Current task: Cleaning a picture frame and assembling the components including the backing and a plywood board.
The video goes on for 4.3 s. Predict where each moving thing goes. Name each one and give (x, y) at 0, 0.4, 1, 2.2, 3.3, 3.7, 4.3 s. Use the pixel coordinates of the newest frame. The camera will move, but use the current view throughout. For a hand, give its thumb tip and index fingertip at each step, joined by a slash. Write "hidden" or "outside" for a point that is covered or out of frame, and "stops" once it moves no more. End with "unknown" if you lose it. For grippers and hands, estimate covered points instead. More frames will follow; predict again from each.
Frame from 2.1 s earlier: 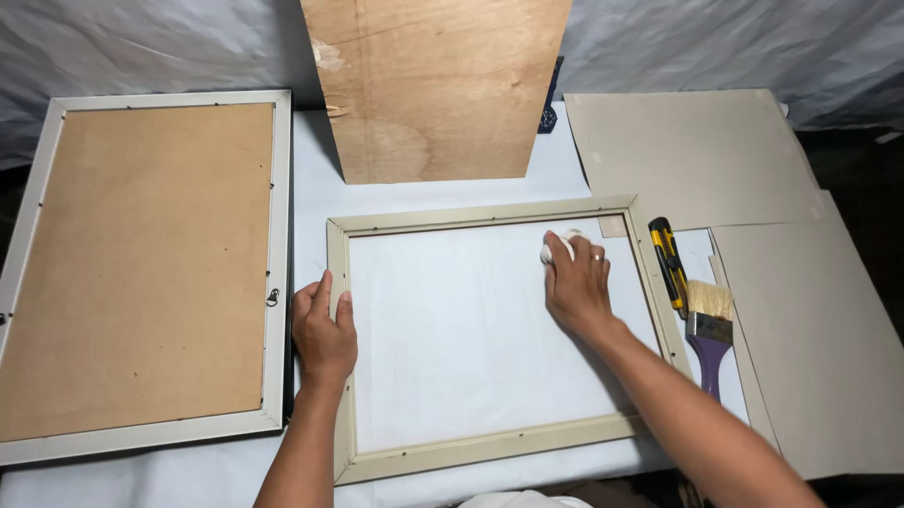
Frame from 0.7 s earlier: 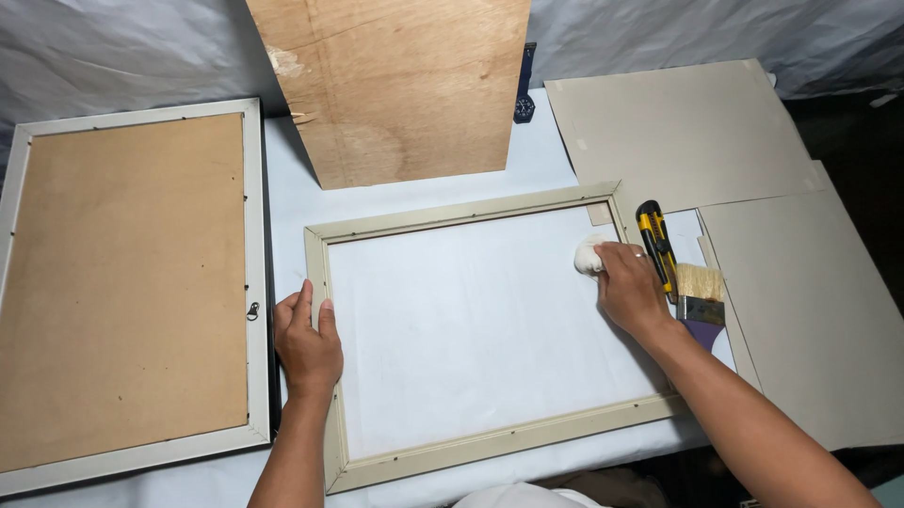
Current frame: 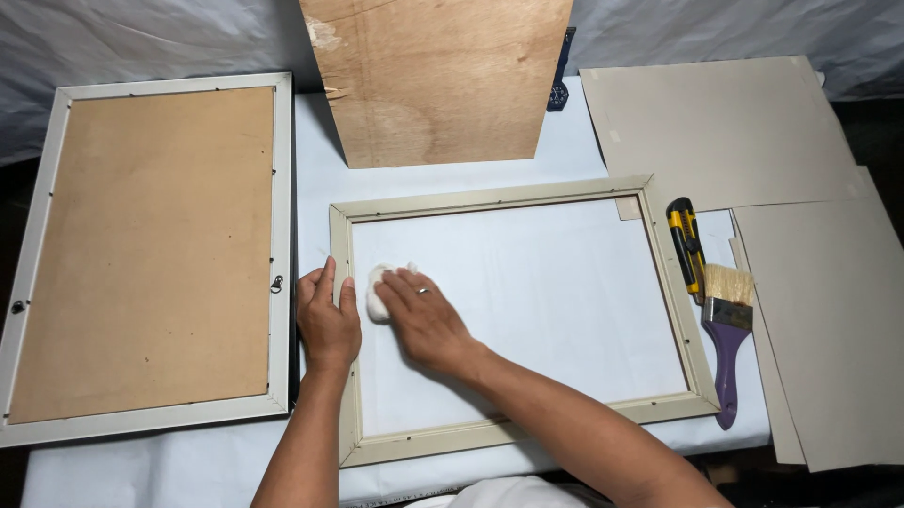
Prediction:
white cleaning cloth: (387, 291) (611, 273) (407, 323) (404, 387) (591, 234) (597, 338) (558, 234)
right hand: (392, 315)/(376, 283) (611, 293)/(618, 261) (391, 409)/(385, 332) (425, 459)/(388, 409) (560, 256)/(598, 214) (564, 386)/(592, 321) (521, 259)/(555, 214)

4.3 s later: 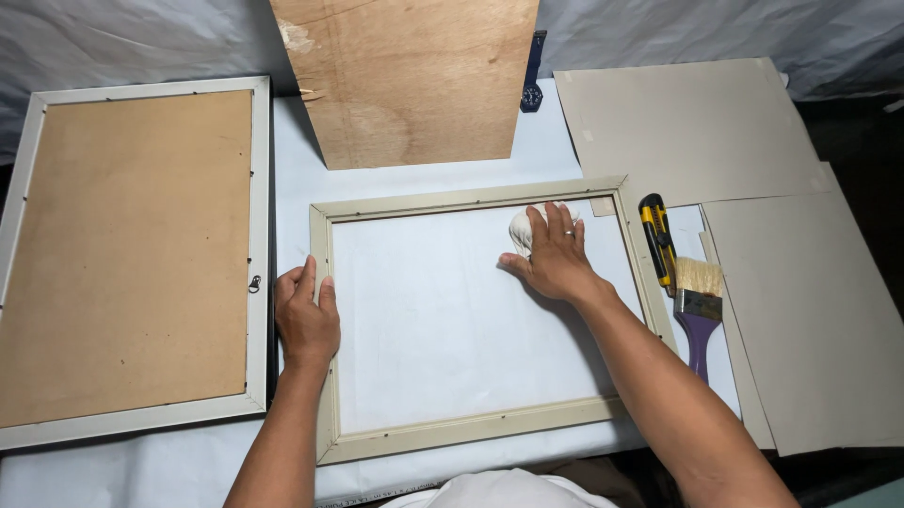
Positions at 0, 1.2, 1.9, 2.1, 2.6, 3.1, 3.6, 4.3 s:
white cleaning cloth: (534, 230) (512, 356) (474, 340) (467, 341) (426, 308) (372, 254) (377, 379) (423, 250)
right hand: (498, 254)/(532, 211) (480, 411)/(505, 342) (454, 396)/(466, 327) (446, 396)/(460, 327) (404, 370)/(417, 301) (354, 300)/(364, 244) (376, 409)/(363, 384) (422, 261)/(421, 230)

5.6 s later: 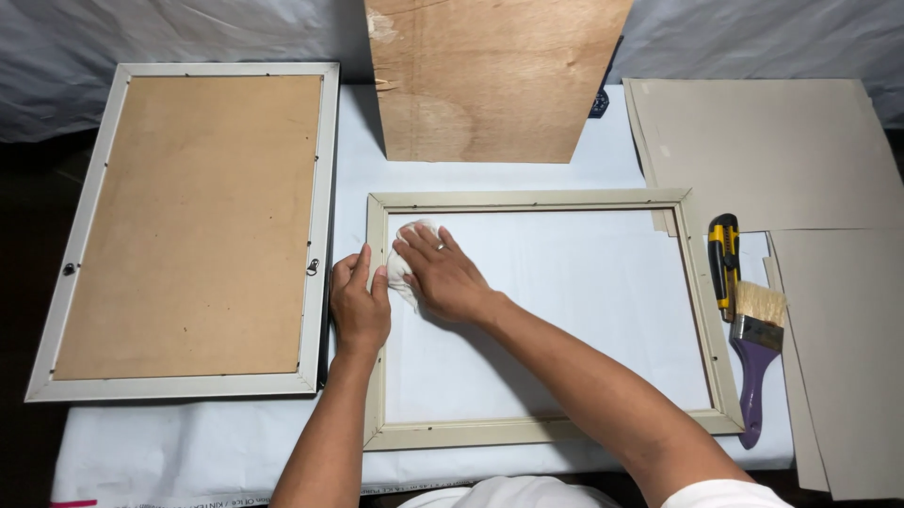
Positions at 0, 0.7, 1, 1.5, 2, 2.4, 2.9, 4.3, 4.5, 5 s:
white cleaning cloth: (408, 258) (636, 270) (460, 272) (411, 297) (616, 275) (635, 313) (405, 325) (425, 360) (396, 362) (649, 331)
right hand: (405, 280)/(397, 244) (623, 277)/(650, 253) (454, 289)/(458, 254) (409, 320)/(394, 285) (614, 285)/(623, 254) (634, 338)/(623, 298) (411, 359)/(393, 310) (436, 402)/(413, 348) (406, 399)/(386, 344) (659, 359)/(637, 315)

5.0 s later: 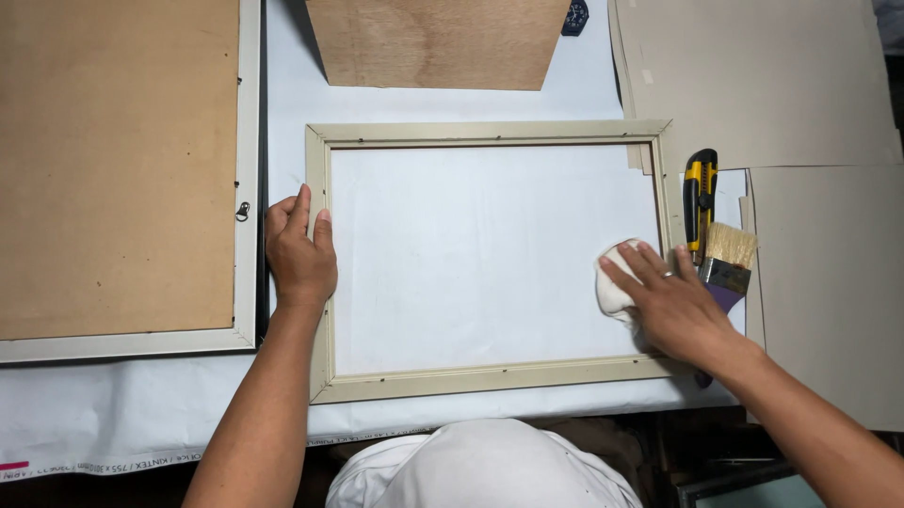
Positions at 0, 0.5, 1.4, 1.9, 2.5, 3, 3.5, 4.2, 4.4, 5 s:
white cleaning cloth: (619, 279) (421, 277) (614, 247) (369, 243) (583, 227) (439, 214) (395, 197) (600, 190) (604, 259) (410, 316)
right hand: (627, 308)/(608, 263) (415, 317)/(410, 260) (596, 268)/(621, 220) (362, 283)/(362, 226) (565, 247)/(587, 200) (422, 246)/(435, 195) (385, 230)/(392, 180) (579, 202)/(608, 172) (588, 282)/(608, 240) (411, 358)/(398, 296)

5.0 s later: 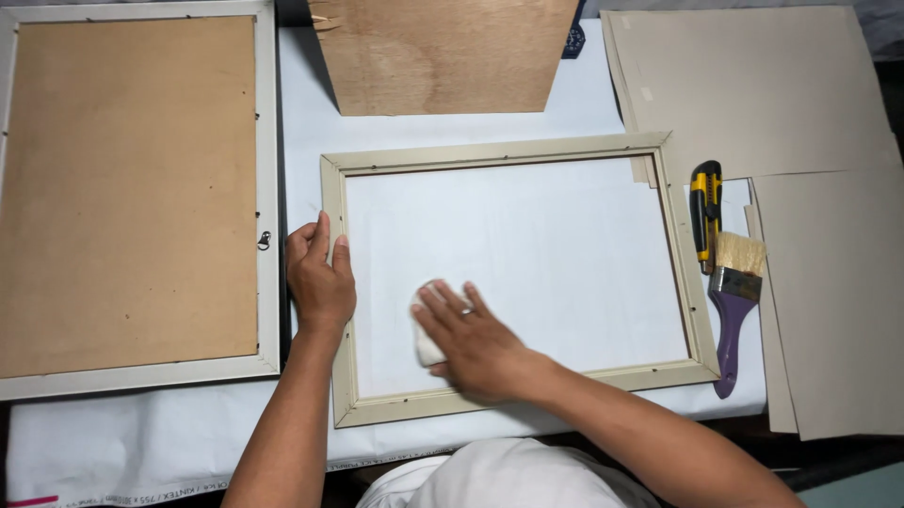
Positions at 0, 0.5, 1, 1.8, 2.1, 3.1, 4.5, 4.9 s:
white cleaning cloth: (429, 329) (523, 328) (519, 322) (366, 268) (382, 368) (555, 201) (612, 235) (538, 192)
right hand: (433, 371)/(417, 310) (525, 365)/(509, 307) (520, 353)/(504, 300) (377, 292)/(353, 250) (413, 392)/(377, 373) (546, 220)/(570, 179) (622, 236)/(633, 235) (541, 202)/(545, 193)

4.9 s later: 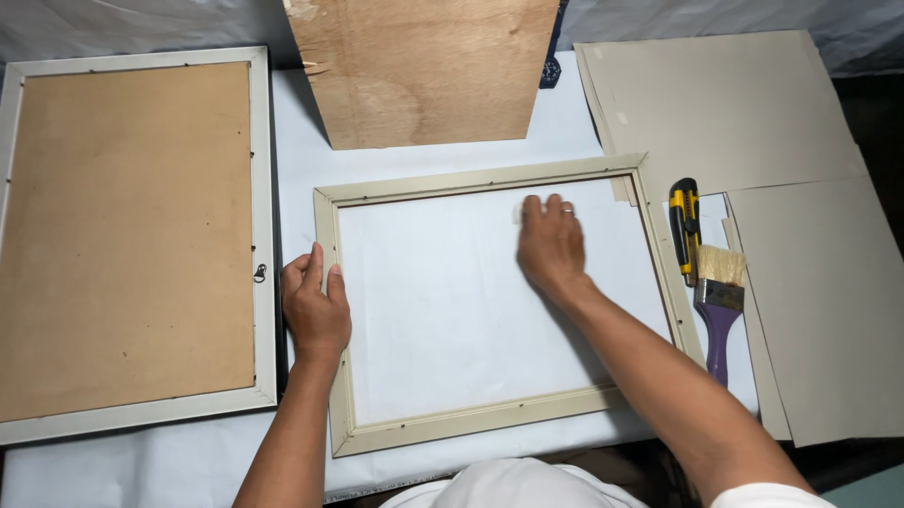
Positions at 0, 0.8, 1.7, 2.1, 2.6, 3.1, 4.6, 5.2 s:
white cleaning cloth: (523, 213) (595, 231) (612, 229) (616, 218) (621, 204) (421, 209) (400, 357) (436, 297)
right hand: (526, 223)/(530, 214) (608, 219)/(600, 208) (616, 242)/(615, 230) (404, 260)/(409, 259) (617, 208)/(632, 192) (419, 225)/(418, 215) (406, 369)/(400, 346) (437, 308)/(435, 287)

